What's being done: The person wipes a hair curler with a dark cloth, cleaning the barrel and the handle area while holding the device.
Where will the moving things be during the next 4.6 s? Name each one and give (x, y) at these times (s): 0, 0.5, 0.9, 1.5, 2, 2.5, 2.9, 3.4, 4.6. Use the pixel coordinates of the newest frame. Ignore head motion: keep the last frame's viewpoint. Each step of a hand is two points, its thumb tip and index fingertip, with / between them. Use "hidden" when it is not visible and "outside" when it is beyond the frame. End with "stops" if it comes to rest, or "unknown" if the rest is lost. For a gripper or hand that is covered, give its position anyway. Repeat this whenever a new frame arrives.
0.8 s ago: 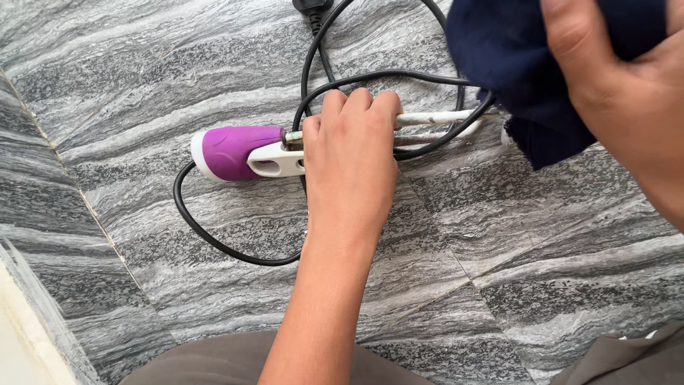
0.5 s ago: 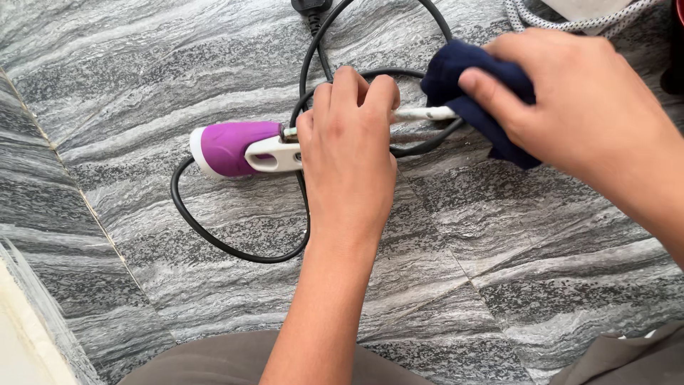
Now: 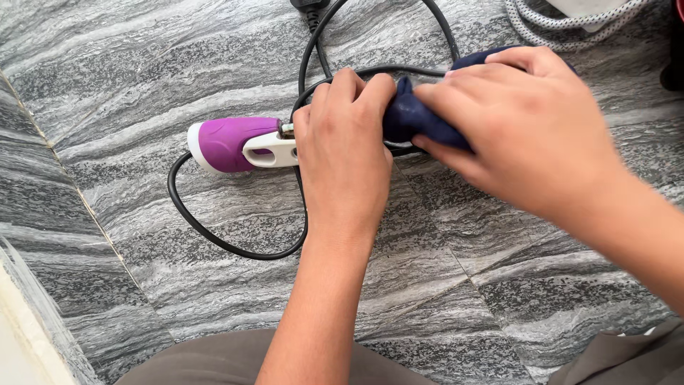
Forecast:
purple-handled heating rod with black cord: (316, 136) (317, 126) (319, 123) (320, 112) (321, 109) (323, 86) (317, 86) (295, 114) (301, 135)
dark navy cloth: (444, 109) (440, 90) (442, 82) (470, 80) (473, 86) (466, 68) (500, 45) (480, 67) (461, 122)
left hand: (366, 120)/(387, 94) (384, 110)/(386, 92) (416, 144)/(388, 91) (406, 135)/(386, 55) (384, 117)/(388, 54) (378, 101)/(397, 56) (378, 82)/(378, 45) (421, 107)/(400, 52) (427, 143)/(411, 108)
right hand: (428, 129)/(437, 88) (431, 98)/(440, 77) (441, 84)/(450, 66) (452, 127)/(421, 71) (461, 136)/(407, 79) (496, 69)/(465, 30) (508, 61)/(529, 22) (459, 65)/(483, 37) (453, 149)/(448, 90)

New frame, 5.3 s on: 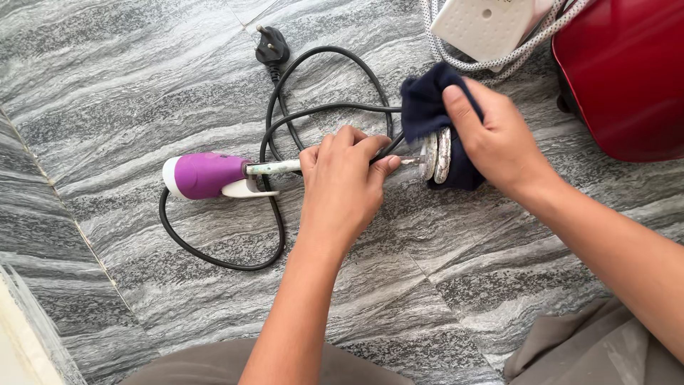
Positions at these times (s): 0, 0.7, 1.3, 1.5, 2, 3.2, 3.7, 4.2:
purple-handled heating rod with black cord: (291, 167) (293, 165) (310, 164) (315, 176) (323, 170) (299, 188) (292, 202) (289, 197)
dark navy cloth: (438, 112) (422, 113) (436, 105) (439, 103) (437, 108) (418, 134) (435, 148) (424, 149)
left hand: (396, 160)/(386, 143) (382, 135)/(378, 129) (466, 202)/(421, 217) (472, 250)/(423, 264) (301, 172)/(291, 163) (112, 170)/(110, 155) (93, 205)/(116, 186) (59, 204)/(111, 183)
right hand: (445, 92)/(432, 93) (428, 117)/(424, 88) (443, 95)/(444, 78) (446, 95)/(447, 76) (442, 98)/(441, 83) (393, 137)/(393, 114) (405, 168)/(395, 135) (462, 54)/(423, 43)

